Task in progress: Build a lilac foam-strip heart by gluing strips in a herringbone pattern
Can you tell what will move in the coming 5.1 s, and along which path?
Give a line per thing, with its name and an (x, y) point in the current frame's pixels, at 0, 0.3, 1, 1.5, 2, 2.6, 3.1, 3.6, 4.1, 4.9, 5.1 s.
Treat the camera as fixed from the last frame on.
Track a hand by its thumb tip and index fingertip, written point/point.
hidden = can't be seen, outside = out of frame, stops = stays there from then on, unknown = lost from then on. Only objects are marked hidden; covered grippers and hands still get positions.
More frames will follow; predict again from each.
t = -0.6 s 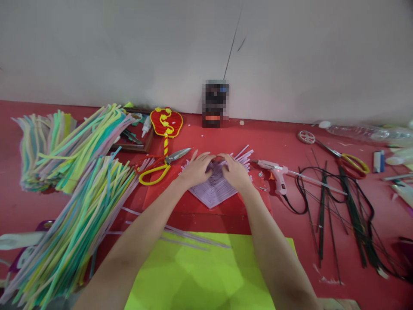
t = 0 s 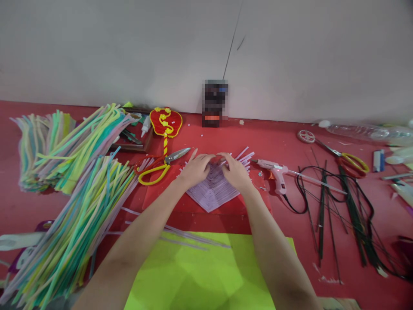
left hand: (207, 166)/(216, 158) (201, 162)/(208, 157) (201, 163)/(206, 159) (201, 163)/(205, 160) (196, 161)/(200, 158) (196, 160)/(201, 158) (194, 162)/(199, 159) (190, 163)/(195, 160) (191, 166)/(196, 162) (201, 166)/(207, 162) (199, 166)/(206, 162)
right hand: (224, 166)/(217, 155) (227, 154)/(219, 160) (224, 154)/(217, 160) (227, 154)/(219, 159) (228, 155)/(221, 160) (228, 156)/(223, 163) (229, 156)/(224, 164) (232, 158)/(226, 166) (232, 159)/(226, 166) (225, 158)/(219, 164) (227, 158)/(220, 164)

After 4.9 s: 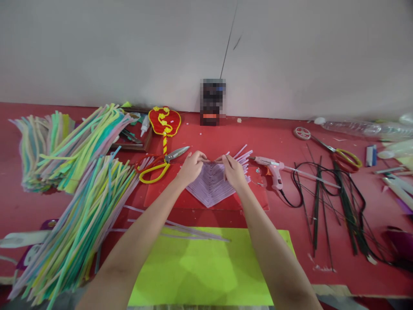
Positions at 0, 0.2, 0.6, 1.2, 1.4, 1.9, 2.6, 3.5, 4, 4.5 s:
left hand: (200, 164)/(206, 160) (199, 164)/(205, 160) (193, 165)/(198, 161) (188, 171)/(194, 166) (188, 173)/(194, 167) (191, 176)/(198, 166) (187, 179)/(194, 169) (192, 199)/(198, 185) (201, 209)/(203, 189) (200, 213)/(203, 191)
right hand: (223, 156)/(218, 162) (225, 156)/(219, 162) (229, 159)/(224, 164) (234, 164)/(228, 168) (235, 165)/(229, 169) (233, 163)/(227, 168) (236, 168)/(230, 172) (232, 185)/(232, 179) (225, 195)/(230, 182) (223, 200)/(227, 187)

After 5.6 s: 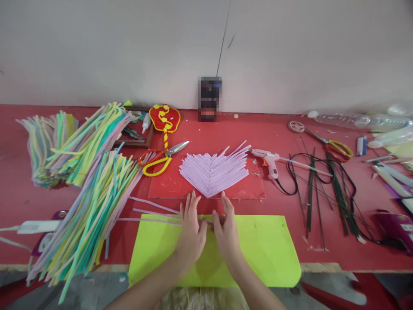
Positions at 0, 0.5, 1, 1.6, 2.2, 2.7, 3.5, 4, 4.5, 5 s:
single lilac strip: (173, 211) (173, 211) (173, 211) (177, 214) (200, 199) (206, 194) (212, 194) stops
left hand: (199, 217)/(201, 196) (205, 189)/(208, 176) (206, 186)/(208, 172) (196, 187)/(197, 187) (201, 198)/(199, 197) (202, 193)/(206, 193) stops
right hand: (216, 211)/(222, 194) (227, 193)/(232, 182) unknown

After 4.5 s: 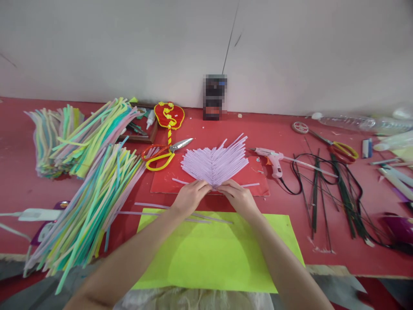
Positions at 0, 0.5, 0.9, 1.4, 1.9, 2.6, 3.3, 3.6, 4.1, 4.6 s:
left hand: (208, 191)/(211, 190) (207, 192)/(211, 190) (205, 193)/(212, 189) (207, 192)/(211, 190) (209, 193)/(212, 192) (202, 188)/(209, 188) (205, 188)/(209, 186) (197, 183)/(201, 181) (198, 184)/(200, 182) (204, 190)/(206, 187)
right hand: (222, 190)/(215, 191) (221, 191)/(214, 190) (221, 190)/(214, 190) (222, 191)/(213, 192) (224, 190)/(215, 192) (222, 189)/(216, 190) (223, 187)/(218, 187) (230, 183)/(227, 182) (230, 183)/(228, 182) (220, 191)/(219, 191)

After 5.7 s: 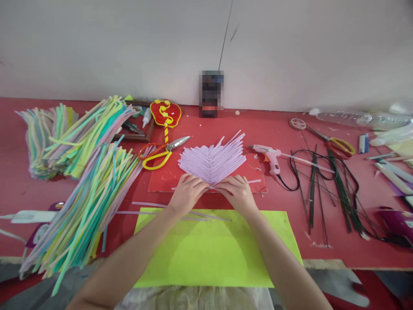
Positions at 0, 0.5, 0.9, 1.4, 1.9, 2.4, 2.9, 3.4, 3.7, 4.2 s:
left hand: (208, 188)/(208, 189) (208, 194)/(212, 194) (208, 199)/(213, 201) (208, 199)/(209, 202) (207, 196)/(206, 199) (207, 195)/(205, 197) (206, 193)/(206, 193) (199, 185)/(204, 185) (198, 185)/(205, 182) (213, 204)/(211, 182)
right hand: (218, 187)/(215, 188) (216, 190)/(213, 193) (214, 196)/(212, 199) (213, 197)/(211, 200) (212, 195)/(211, 198) (215, 195)/(210, 197) (216, 192)/(210, 194) (219, 187)/(213, 187) stops

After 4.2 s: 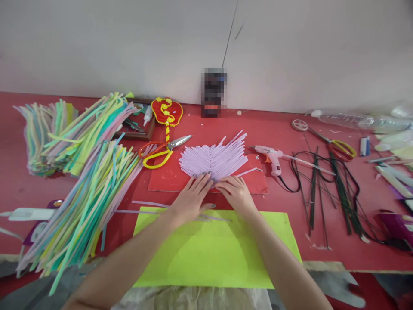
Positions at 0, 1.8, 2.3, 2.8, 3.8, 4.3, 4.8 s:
pink hot glue gun: (274, 156) (273, 156) (280, 155) (281, 155) (247, 171) stops
right hand: (219, 187)/(215, 188) (272, 166)/(281, 166) (281, 166)/(285, 162) (272, 165)/(275, 171) (244, 181)/(250, 174) stops

